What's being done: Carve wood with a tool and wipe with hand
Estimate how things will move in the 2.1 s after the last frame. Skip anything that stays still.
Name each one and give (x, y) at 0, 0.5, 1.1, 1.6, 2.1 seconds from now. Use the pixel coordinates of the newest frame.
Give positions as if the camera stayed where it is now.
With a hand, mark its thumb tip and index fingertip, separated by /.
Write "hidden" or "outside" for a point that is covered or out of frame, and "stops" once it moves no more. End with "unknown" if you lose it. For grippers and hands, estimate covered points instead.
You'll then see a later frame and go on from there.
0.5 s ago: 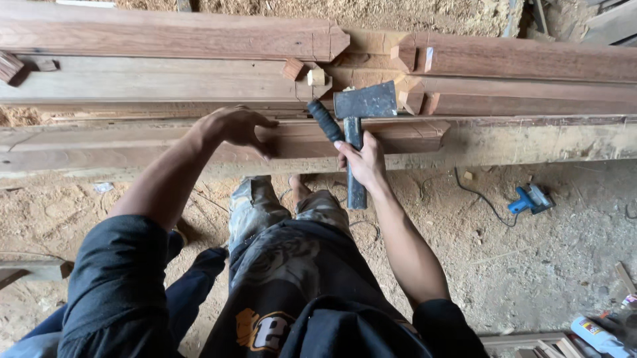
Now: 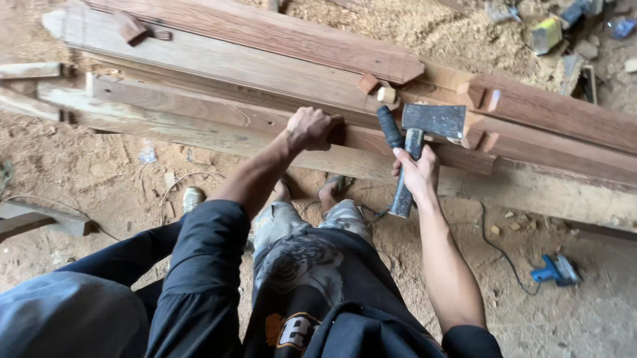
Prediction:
hatchet with dark metal head: (423, 139) (350, 128) (431, 126) (472, 142) (497, 145)
chisel with black handle: (392, 131) (320, 124) (376, 107) (416, 107) (428, 119)
narrow reddish wooden beam: (284, 123) (197, 115) (232, 119) stops
left hand: (328, 145)/(328, 130) (249, 140)/(261, 117) (388, 97)/(382, 89) (437, 114)/(428, 114) (445, 133)/(436, 128)
right hand: (395, 149)/(402, 156) (326, 141)/(334, 146) (399, 145)/(410, 129) (437, 163)/(452, 158) (455, 172)/(467, 161)

